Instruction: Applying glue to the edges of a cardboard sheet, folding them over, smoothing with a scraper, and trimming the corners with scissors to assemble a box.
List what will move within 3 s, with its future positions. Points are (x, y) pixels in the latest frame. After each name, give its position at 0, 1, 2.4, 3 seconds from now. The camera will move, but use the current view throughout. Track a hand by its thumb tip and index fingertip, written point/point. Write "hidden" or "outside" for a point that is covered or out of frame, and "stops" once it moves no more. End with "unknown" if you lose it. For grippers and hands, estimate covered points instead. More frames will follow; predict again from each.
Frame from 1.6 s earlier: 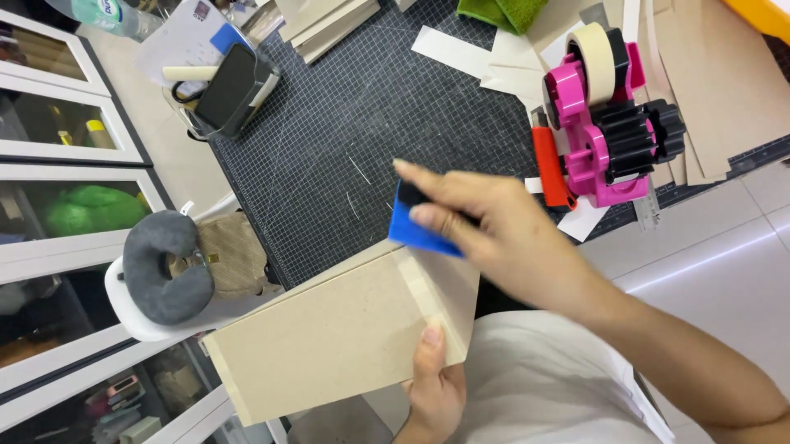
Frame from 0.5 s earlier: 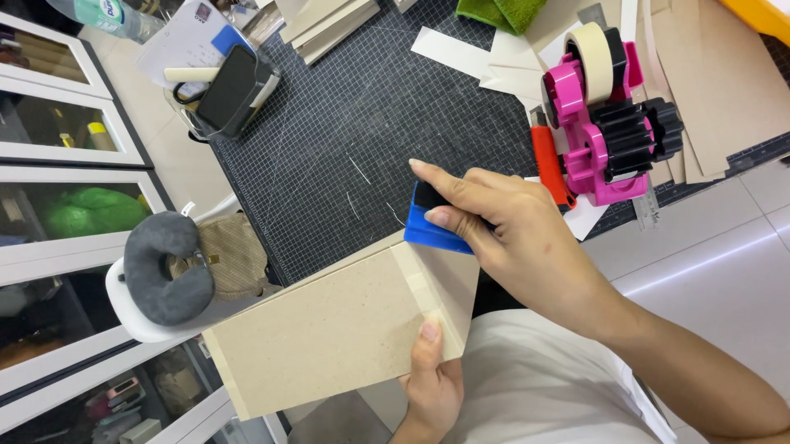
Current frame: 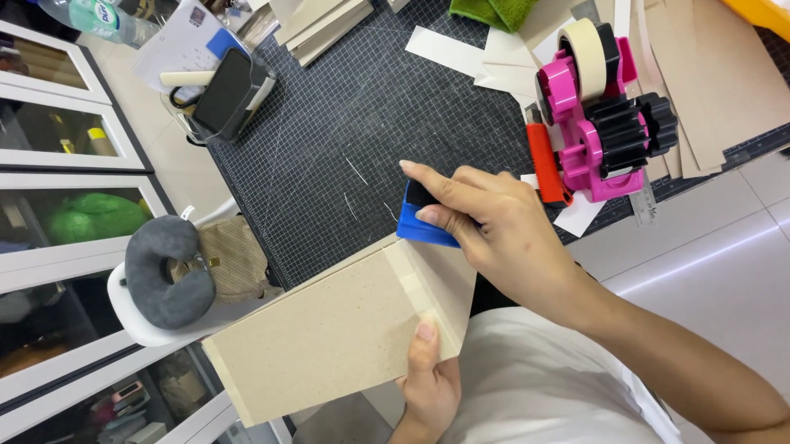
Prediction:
cream cardboard box: (343, 327) (290, 212) (185, 351) (214, 324)
blue plastic scraper: (426, 218) hidden (519, 182) (519, 182)
left hand: (425, 326)/(413, 289) (338, 180)/(359, 173) outside/(224, 410) outside/(230, 409)
right hand: (424, 213)/(404, 167) (426, 250)/(400, 141) (458, 254)/(438, 246) (509, 227)/(493, 212)

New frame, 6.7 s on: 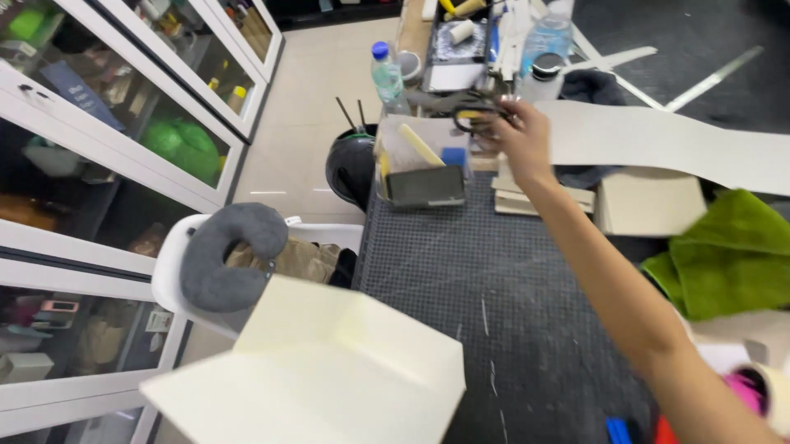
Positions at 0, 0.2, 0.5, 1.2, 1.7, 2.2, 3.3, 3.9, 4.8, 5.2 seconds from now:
cream cardboard box: hidden (379, 394) outside (432, 439) (408, 419) outside outside stops
black-handled scissors: (463, 106) (627, 285) outside (618, 421) outside outside outside outside outside outside
right hand: (491, 129)/(492, 110) (599, 298)/(599, 277) outside/(657, 428) (601, 432)/(607, 390) outside/(609, 426) outside/(629, 440) outside/(583, 416) outside/(581, 416) (596, 440)/(578, 407) (596, 440)/(579, 408)

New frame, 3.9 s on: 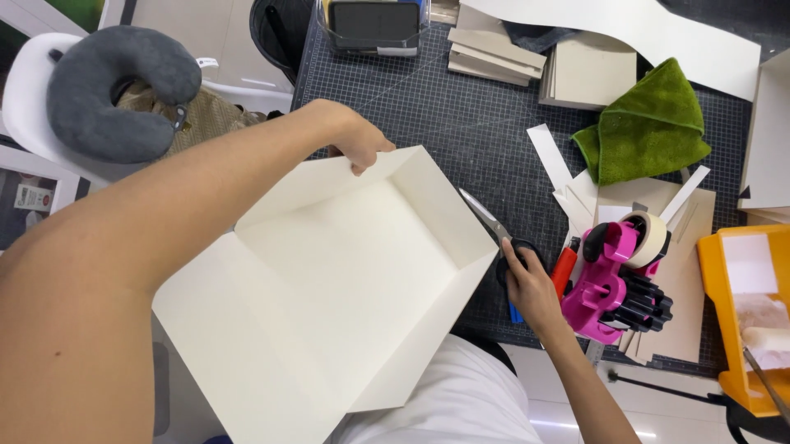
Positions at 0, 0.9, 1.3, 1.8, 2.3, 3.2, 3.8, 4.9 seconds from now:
black-handled scissors: (501, 232) (499, 228) (499, 227) (499, 225) (498, 222) (498, 218) (495, 206) (490, 203)
right hand: (511, 271)/(503, 242) (510, 265)/(501, 236) (510, 265)/(502, 236) (510, 262)/(500, 234) (507, 259)/(501, 231) (512, 253)/(501, 227) (504, 241)/(497, 214) (507, 237)/(495, 211)

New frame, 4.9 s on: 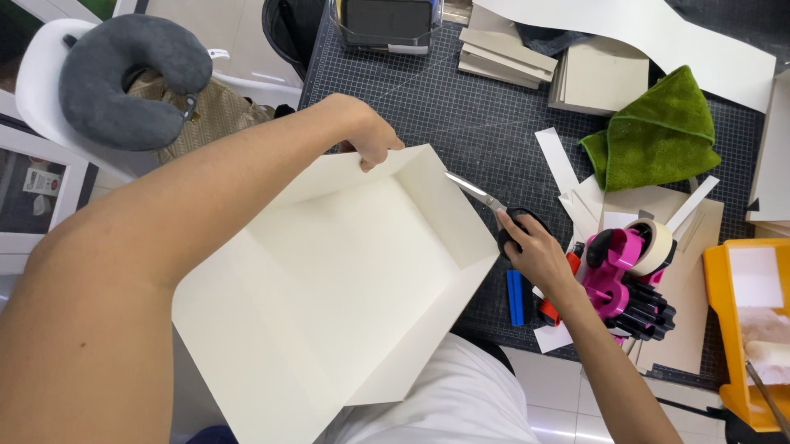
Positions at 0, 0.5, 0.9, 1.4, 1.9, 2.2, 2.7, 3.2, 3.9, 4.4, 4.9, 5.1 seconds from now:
black-handled scissors: (495, 205) (496, 202) (494, 202) (493, 200) (493, 201) (494, 201) (490, 197) (486, 195) (485, 193) stops
right hand: (510, 240)/(500, 213) (509, 238)/(500, 211) (507, 237)/(498, 210) (508, 236)/(498, 210) (506, 237)/(496, 209) (507, 235)/(496, 209) (501, 232)/(493, 205) (497, 232)/(491, 204) (495, 229)/(488, 201) stops

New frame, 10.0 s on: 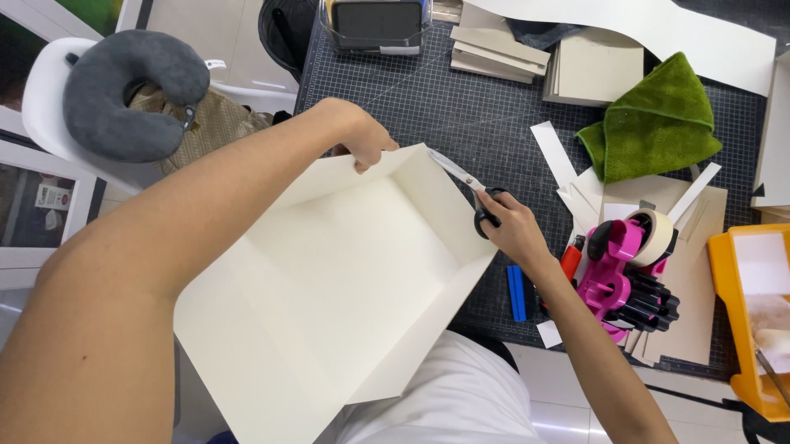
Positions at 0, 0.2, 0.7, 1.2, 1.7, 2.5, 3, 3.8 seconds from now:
black-handled scissors: (475, 185) (475, 184) (485, 195) (486, 198) (489, 199) (490, 199) (487, 196) (539, 222)
right hand: (485, 219)/(478, 192) (484, 218)/(476, 191) (495, 231)/(488, 202) (498, 234)/(489, 207) (502, 235)/(493, 209) (503, 233)/(493, 207) (500, 230)/(490, 204) (533, 251)/(533, 226)

